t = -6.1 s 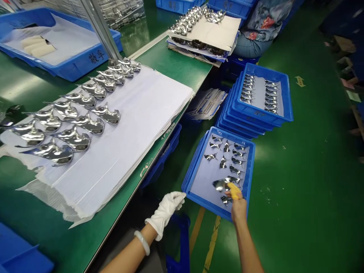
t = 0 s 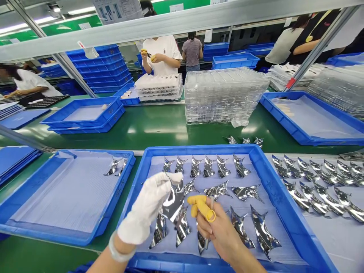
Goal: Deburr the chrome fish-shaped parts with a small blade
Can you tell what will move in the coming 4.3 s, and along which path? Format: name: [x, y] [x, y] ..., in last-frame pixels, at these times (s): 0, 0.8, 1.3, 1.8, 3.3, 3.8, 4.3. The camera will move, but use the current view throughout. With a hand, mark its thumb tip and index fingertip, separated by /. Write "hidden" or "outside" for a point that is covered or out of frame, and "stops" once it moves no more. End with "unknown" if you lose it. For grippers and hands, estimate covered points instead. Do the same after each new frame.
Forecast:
chrome fish-shaped part: [175, 199] [190, 198] [197, 202] [203, 201] outside outside outside
small deburring blade: hidden [200, 212] [205, 208] [217, 219] hidden hidden [246, 206]
right hand: [198, 195]/[194, 209] [209, 218]/[196, 221] [220, 215]/[203, 215] [212, 212]/[202, 218] outside unknown

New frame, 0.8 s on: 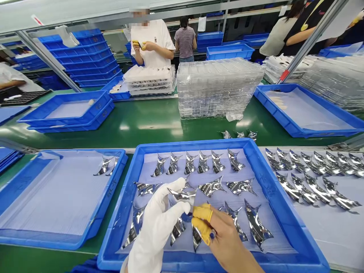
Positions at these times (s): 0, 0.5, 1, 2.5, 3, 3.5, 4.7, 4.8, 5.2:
chrome fish-shaped part: [183, 196] [190, 201] [196, 199] outside outside stops
chrome fish-shaped part: [160, 165] [160, 165] [160, 165] [160, 165] [160, 165] hidden [188, 192] [188, 196] [190, 208]
small deburring blade: [193, 212] [198, 208] [211, 217] hidden hidden [240, 202] [210, 224] [207, 231] [206, 237]
left hand: [185, 200]/[179, 183] [176, 195]/[173, 179] [182, 211]/[187, 200] unknown
right hand: [202, 217]/[189, 221] [214, 214]/[196, 215] [206, 210]/[196, 217] [358, 196]/outside unknown

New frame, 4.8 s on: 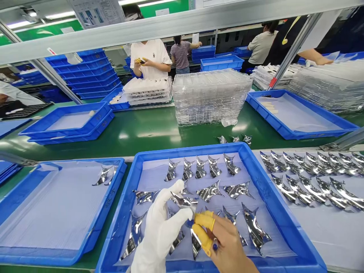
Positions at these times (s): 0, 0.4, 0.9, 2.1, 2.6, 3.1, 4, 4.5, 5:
chrome fish-shaped part: [184, 201] [187, 212] [192, 212] [188, 234] [190, 240] [188, 239] [186, 243] [188, 241] [191, 237]
left hand: [185, 205]/[178, 184] [170, 203]/[175, 195] [182, 213]/[181, 198] [176, 206]/[179, 200] [178, 200]/[178, 187] [178, 220]/[179, 220] unknown
right hand: [200, 221]/[193, 229] [207, 227]/[192, 232] [209, 226]/[191, 226] [196, 227]/[184, 243] [195, 225]/[180, 237] [200, 225]/[184, 229] [194, 234]/[181, 239] [195, 228]/[180, 227] [196, 224]/[184, 217]

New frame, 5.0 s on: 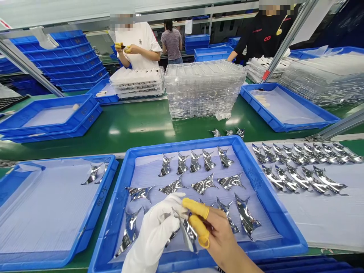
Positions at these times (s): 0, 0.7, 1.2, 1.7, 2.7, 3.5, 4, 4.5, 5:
chrome fish-shaped part: [187, 230] [181, 208] [180, 200] [180, 205] [185, 225] [186, 223] [190, 230] [193, 217] [194, 207]
small deburring blade: hidden [196, 228] [200, 224] [200, 228] [212, 214] [213, 215] [212, 212] [215, 217] [214, 222]
right hand: [191, 217]/[178, 212] [201, 220]/[183, 218] [199, 216]/[188, 216] [203, 220]/[190, 226] [197, 216]/[200, 226] [194, 218]/[197, 225] [188, 208]/[198, 219] [195, 216]/[204, 228] [198, 216]/[207, 233]

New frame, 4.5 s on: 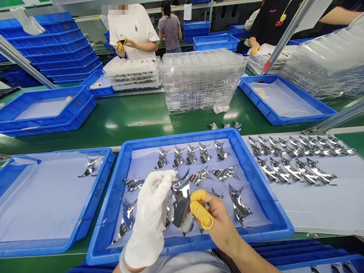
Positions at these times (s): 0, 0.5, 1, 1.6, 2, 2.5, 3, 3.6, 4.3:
chrome fish-shaped part: [181, 203] [183, 194] [175, 202] [146, 170] [137, 160] stops
chrome fish-shaped part: [162, 158] [162, 158] [162, 158] [162, 158] [165, 168] [174, 195] [182, 191] [178, 195] [179, 200]
small deburring blade: [206, 205] [205, 209] [204, 201] [201, 192] [201, 193] [200, 198] [209, 206] [193, 220] [207, 216]
left hand: [169, 177]/[169, 175] [171, 193]/[170, 191] [169, 177]/[171, 175] unknown
right hand: [187, 204]/[196, 215] [190, 204]/[198, 220] [185, 198]/[190, 210] [191, 186]/[197, 207] [188, 189]/[186, 198] [181, 196]/[181, 203] [184, 202]/[193, 212] [199, 212]/[178, 209] [181, 212]/[188, 229]

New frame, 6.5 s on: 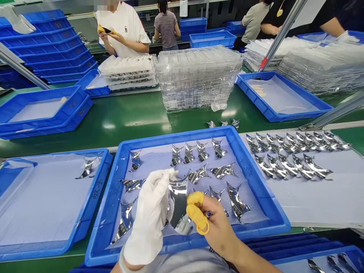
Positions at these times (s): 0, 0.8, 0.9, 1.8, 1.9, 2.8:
chrome fish-shaped part: [179, 202] [173, 203] [155, 174] [146, 157] stops
chrome fish-shaped part: [176, 155] [176, 155] [176, 155] [177, 157] [178, 157] [180, 192]
small deburring blade: [206, 214] [199, 204] [202, 196] [204, 191] [205, 190] [206, 209]
left hand: [167, 174]/[167, 172] [164, 179]/[171, 182] [151, 156]/[152, 162] [179, 151]/[177, 146] [183, 149]/[180, 145] unknown
right hand: [184, 206]/[193, 219] [185, 196]/[183, 208] [189, 189]/[184, 197] [189, 185]/[188, 189] [191, 185]/[190, 188] [187, 206]/[192, 216]

